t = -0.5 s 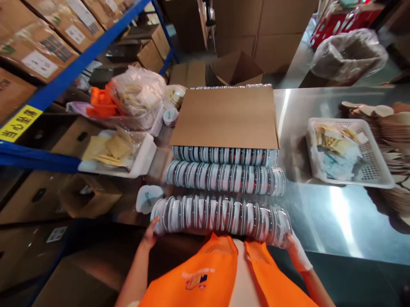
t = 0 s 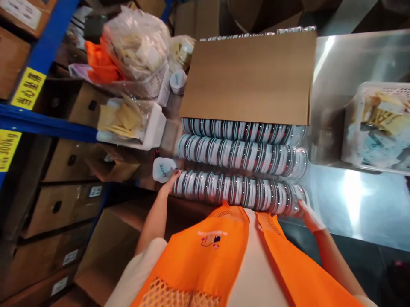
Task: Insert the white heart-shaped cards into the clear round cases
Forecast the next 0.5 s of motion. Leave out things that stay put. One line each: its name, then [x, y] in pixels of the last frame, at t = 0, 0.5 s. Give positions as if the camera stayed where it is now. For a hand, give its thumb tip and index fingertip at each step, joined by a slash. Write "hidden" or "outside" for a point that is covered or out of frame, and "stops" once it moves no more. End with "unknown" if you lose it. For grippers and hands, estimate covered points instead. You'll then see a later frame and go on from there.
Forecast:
left hand: [183, 171]/[183, 171] [179, 179]/[179, 170]
right hand: [295, 199]/[293, 193] [300, 209]/[299, 212]

